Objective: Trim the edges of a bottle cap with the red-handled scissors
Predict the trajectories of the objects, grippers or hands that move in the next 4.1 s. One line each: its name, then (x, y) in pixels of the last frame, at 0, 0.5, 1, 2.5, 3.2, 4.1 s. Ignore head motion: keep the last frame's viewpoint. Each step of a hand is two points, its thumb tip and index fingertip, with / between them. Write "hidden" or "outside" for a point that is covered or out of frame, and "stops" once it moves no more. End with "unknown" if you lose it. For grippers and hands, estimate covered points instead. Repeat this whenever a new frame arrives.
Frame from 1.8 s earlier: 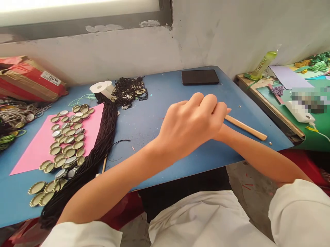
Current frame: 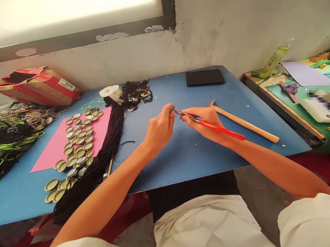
scissors with red and yellow handles: (203, 123) (199, 128) (199, 130) (200, 125) (204, 118) (197, 144)
metal bottle cap: (172, 109) (172, 113) (173, 117) (174, 120) (173, 112) (176, 124)
left hand: (171, 113)/(174, 109) (172, 113)/(176, 109) (174, 116)/(178, 118) (175, 120)/(179, 123) (173, 111)/(176, 112) (173, 126)/(177, 131)
right hand: (183, 117)/(178, 119) (187, 120)/(177, 119) (187, 122)/(183, 126) (183, 123)/(194, 131) (181, 113)/(181, 122) (191, 127)/(189, 132)

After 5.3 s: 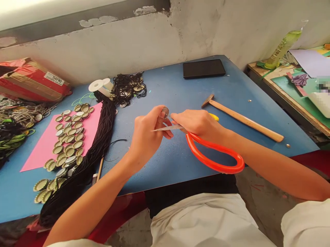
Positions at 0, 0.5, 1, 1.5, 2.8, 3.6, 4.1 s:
scissors with red and yellow handles: (189, 134) (200, 121) (200, 120) (194, 131) (190, 132) stops
left hand: (165, 115)/(169, 120) (164, 113)/(170, 118) (165, 109)/(168, 111) (167, 110)/(171, 112) (167, 114)/(172, 119) (169, 111)/(170, 110) (169, 113)/(163, 124)
right hand: (179, 122)/(178, 129) (171, 116)/(172, 129) (173, 115)/(166, 114) (179, 119)/(168, 120) (179, 123)/(178, 129) (174, 122)/(172, 121) (176, 121)/(174, 121)

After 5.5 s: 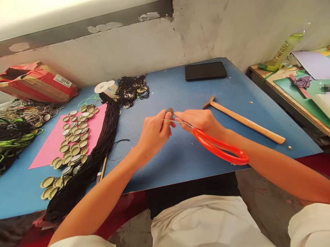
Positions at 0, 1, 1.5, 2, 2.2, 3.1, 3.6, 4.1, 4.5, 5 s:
scissors with red and yellow handles: (194, 131) (197, 127) (200, 123) (202, 117) (200, 115) (198, 121) (194, 138) (192, 141) (190, 145) (189, 142)
left hand: (173, 111)/(171, 128) (177, 114)/(176, 134) (177, 114)/(174, 134) (178, 112)/(173, 131) (175, 112)/(170, 130) (167, 119)/(172, 109) (168, 117)/(171, 106) (166, 119)/(175, 109) (168, 120)/(175, 115) (168, 118)/(174, 118)
right hand: (179, 121)/(179, 126) (174, 119)/(183, 137) (174, 117)/(181, 133) (176, 109)/(181, 120) (176, 107)/(179, 117) (174, 115)/(175, 127) (179, 125)/(172, 117) (179, 126)/(171, 119) (184, 125)/(174, 121) (187, 124)/(181, 127)

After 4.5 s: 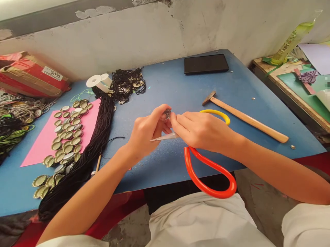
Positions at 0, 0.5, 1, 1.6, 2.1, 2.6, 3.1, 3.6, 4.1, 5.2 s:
scissors with red and yellow handles: (188, 143) (187, 140) (208, 104) (203, 103) (203, 100) (192, 104) (173, 108) (184, 91) (189, 87) (176, 106)
metal bottle cap: (167, 114) (169, 114) (173, 121) (173, 120) (170, 119) (170, 119) (170, 119) (170, 119) (166, 121) (176, 123)
left hand: (165, 117)/(172, 112) (165, 115)/(171, 115) (169, 120)/(178, 113) (173, 122)/(176, 116) (187, 136)/(193, 139) (188, 137)/(198, 137) (159, 68)/(174, 70) (142, 95)/(150, 98) (167, 123)/(163, 120) (175, 126)/(174, 122)
right hand: (182, 123)/(171, 118) (185, 121)/(179, 125) (178, 98)/(183, 111) (175, 100)/(182, 110) (184, 87)/(181, 101) (192, 82)/(175, 108) (178, 101)/(182, 101) (185, 100)/(187, 101) (184, 96)/(190, 99) (176, 113)/(179, 115)

